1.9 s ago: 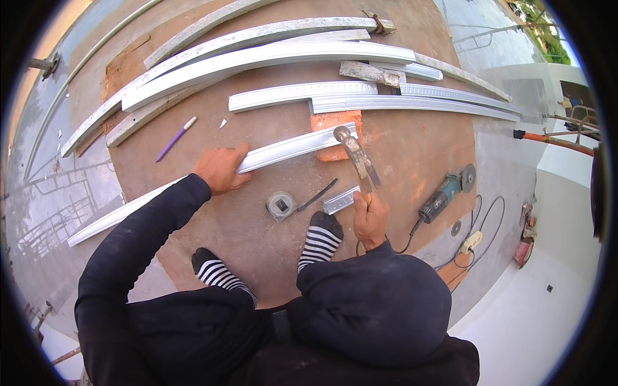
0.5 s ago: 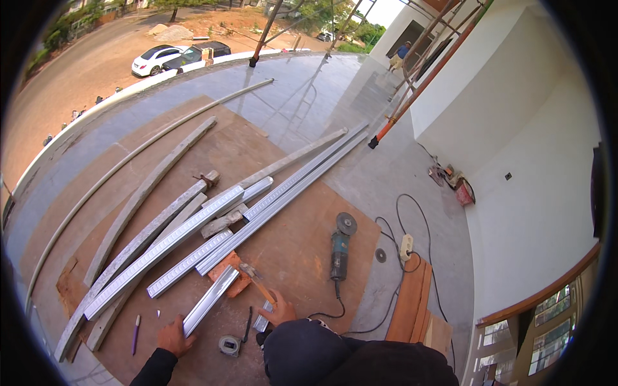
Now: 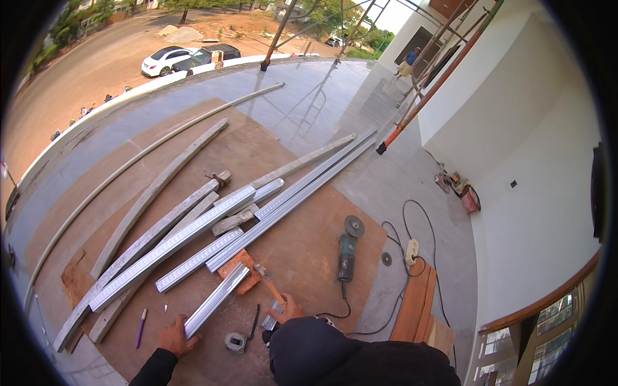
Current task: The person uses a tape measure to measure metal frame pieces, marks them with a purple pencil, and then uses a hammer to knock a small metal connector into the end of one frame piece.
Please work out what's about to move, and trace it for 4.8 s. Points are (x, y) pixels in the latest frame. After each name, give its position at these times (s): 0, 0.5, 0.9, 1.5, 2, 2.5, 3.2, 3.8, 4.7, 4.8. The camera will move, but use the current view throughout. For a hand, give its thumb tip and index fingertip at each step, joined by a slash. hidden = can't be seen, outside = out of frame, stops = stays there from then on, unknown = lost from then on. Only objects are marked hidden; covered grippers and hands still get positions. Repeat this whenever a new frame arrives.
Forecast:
claw hammer with orange wooden handle: (271, 287) (276, 278) (289, 263) (286, 274) (291, 270) (286, 270) (285, 271) (282, 276) (284, 263) (281, 265)
long silver metal frame piece: (183, 334) (176, 341) (172, 345) (173, 347) (169, 351) (182, 361) (175, 353) (178, 350) (193, 352) (192, 355)
small silver metal connector: (271, 317) (282, 306) (288, 291) (293, 274) stops
left hand: (200, 338)/(184, 320) (193, 344)/(177, 328) (187, 346)/(174, 337) (188, 348)/(174, 342) (193, 342)/(178, 341) (206, 348)/(186, 336) (199, 339)/(184, 329) (193, 347)/(181, 340) (209, 345)/(193, 342) (209, 346)/(194, 342)
right hand: (267, 311)/(283, 296) (280, 297)/(295, 287) (286, 285)/(300, 274) (286, 292)/(301, 278) (285, 290)/(288, 295) (281, 285)/(285, 290) (279, 287)/(281, 292) (283, 294)/(285, 300) (285, 284)/(286, 293) (284, 284)/(286, 294)

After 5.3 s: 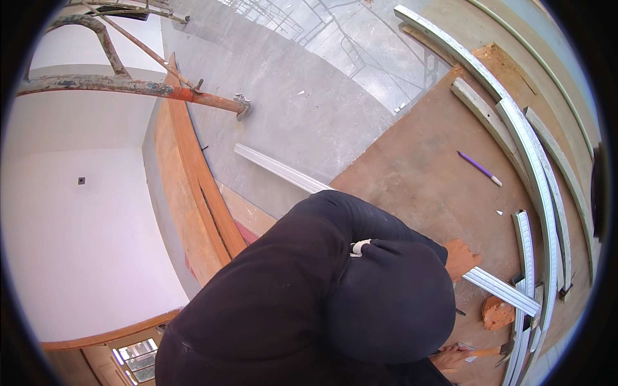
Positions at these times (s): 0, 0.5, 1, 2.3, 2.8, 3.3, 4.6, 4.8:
claw hammer with orange wooden handle: (485, 352) (480, 347) (489, 331) (472, 334) (473, 335) (475, 359) (472, 346) (467, 360)
long silver metal frame piece: (430, 256) (436, 247) (417, 245) (420, 241) (422, 241) (420, 238) (421, 249) (420, 244)
left hand: (459, 278)/(467, 261) (451, 266)/(440, 248) (424, 264)/(420, 241) (428, 263)/(416, 238) (429, 262)/(417, 239) (428, 258)/(414, 236) (416, 260)/(426, 247) (417, 257)/(425, 243)
right hand: (479, 337)/(467, 335) (468, 339)/(457, 340) (482, 322)/(477, 318) (462, 338)/(458, 339) (462, 338)/(459, 339) (469, 349)/(463, 348) (461, 345)/(455, 345) (463, 348)/(456, 347)

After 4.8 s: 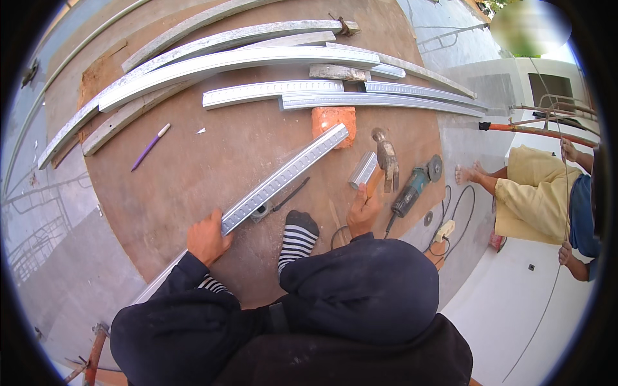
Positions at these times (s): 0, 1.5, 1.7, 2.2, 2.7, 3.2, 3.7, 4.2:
claw hammer with orange wooden handle: (377, 179) outside outside outside outside outside outside (429, 362)
long silver metal frame piece: (217, 229) hidden hidden hidden outside outside outside outside
right hand: (356, 185)/(355, 190) outside outside outside outside outside outside (420, 373)/(417, 372)

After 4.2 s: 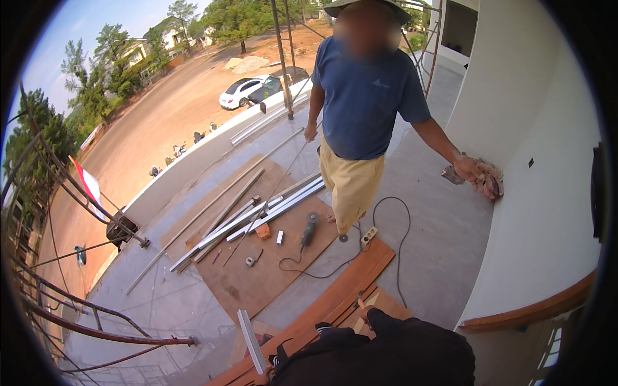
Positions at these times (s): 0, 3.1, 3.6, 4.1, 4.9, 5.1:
claw hammer with orange wooden handle: (361, 304) (341, 319) (342, 319) (341, 318) (341, 318) (346, 316)
right hand: (360, 316)/(364, 318) (337, 326)/(346, 329) stops

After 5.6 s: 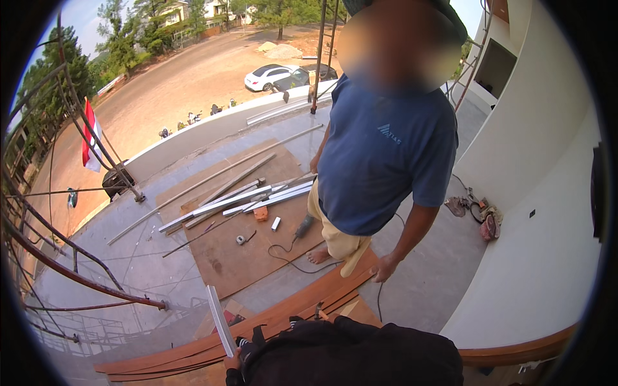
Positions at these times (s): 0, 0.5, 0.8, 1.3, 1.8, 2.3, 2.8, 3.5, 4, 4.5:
claw hammer with orange wooden handle: (323, 315) (324, 316) (324, 315) (324, 317) (329, 318) (319, 321) (305, 318) (302, 331) (300, 340) (296, 360)
long silver metal frame piece: (230, 353) (231, 353) (231, 353) (233, 356) (234, 360) (228, 373) (215, 369) (204, 361) (193, 363) (192, 373)
left hand: (239, 348)/(234, 354) (239, 348)/(235, 353) (239, 347)/(235, 353) (241, 350)/(237, 356) (240, 355)/(237, 361) (236, 361)/(234, 369) (222, 361)/(224, 367) (211, 356)/(210, 362) (199, 358)/(198, 364) (198, 368)/(197, 372)
right hand: (318, 324)/(327, 326) (318, 323)/(327, 326) (317, 323)/(327, 326) (321, 325)/(330, 327) (328, 330)/(336, 330) (325, 327)/(333, 326) (306, 326)/(315, 326) (301, 341)/(311, 343) (293, 350)/(303, 353) (295, 370)/(302, 371)

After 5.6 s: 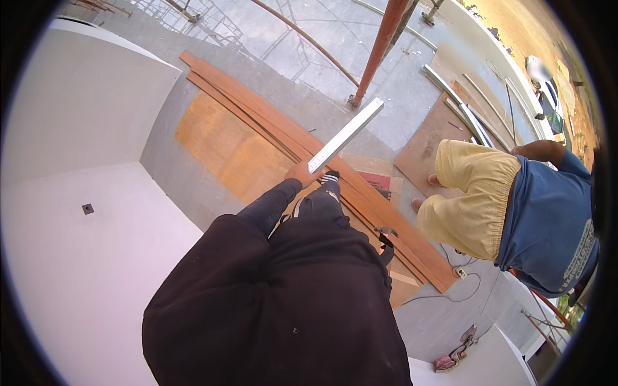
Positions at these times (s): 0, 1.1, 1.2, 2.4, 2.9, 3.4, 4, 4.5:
claw hammer with orange wooden handle: (384, 241) (343, 269) (339, 265) (298, 262) (320, 248) (326, 240) (328, 231) (330, 238)
long silver metal frame piece: (312, 168) (303, 162) (299, 160) (277, 170) (292, 182) (300, 192) stops
left hand: (323, 172)/(309, 166) (315, 171)/(302, 163) (311, 169)/(298, 161) (287, 173)/(269, 170) (299, 190)/(287, 181) (305, 198)/(299, 189) (301, 198)/(309, 192) (300, 197)/(310, 192)
right hand: (370, 255)/(370, 262) (334, 270)/(333, 276) (331, 267)/(330, 273) (288, 258)/(285, 258) (312, 246)/(304, 246) (319, 236)/(313, 238) (321, 230)/(315, 231) (325, 232)/(318, 231)

